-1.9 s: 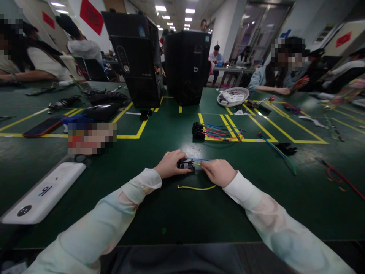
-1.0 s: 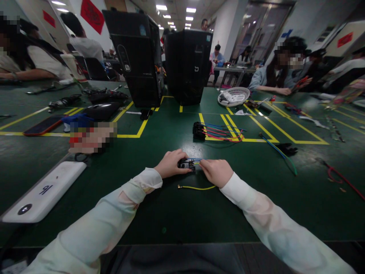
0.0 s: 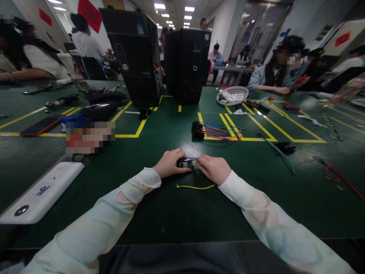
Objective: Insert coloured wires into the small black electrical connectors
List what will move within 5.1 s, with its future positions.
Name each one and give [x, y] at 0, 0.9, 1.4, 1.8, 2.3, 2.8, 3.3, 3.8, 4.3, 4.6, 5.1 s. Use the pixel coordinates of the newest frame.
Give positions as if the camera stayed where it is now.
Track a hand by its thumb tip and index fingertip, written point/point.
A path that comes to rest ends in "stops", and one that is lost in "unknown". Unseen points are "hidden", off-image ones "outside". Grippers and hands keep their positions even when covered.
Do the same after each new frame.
right hand: [196, 165]/[199, 164] [199, 163]/[199, 164] [201, 163]/[201, 165] [200, 161]/[201, 164] [200, 161]/[202, 164] [200, 162]/[201, 164] [201, 165]/[201, 165] [203, 162]/[205, 164] [203, 165]/[204, 164] [204, 160]/[205, 162] [204, 162]/[207, 163]

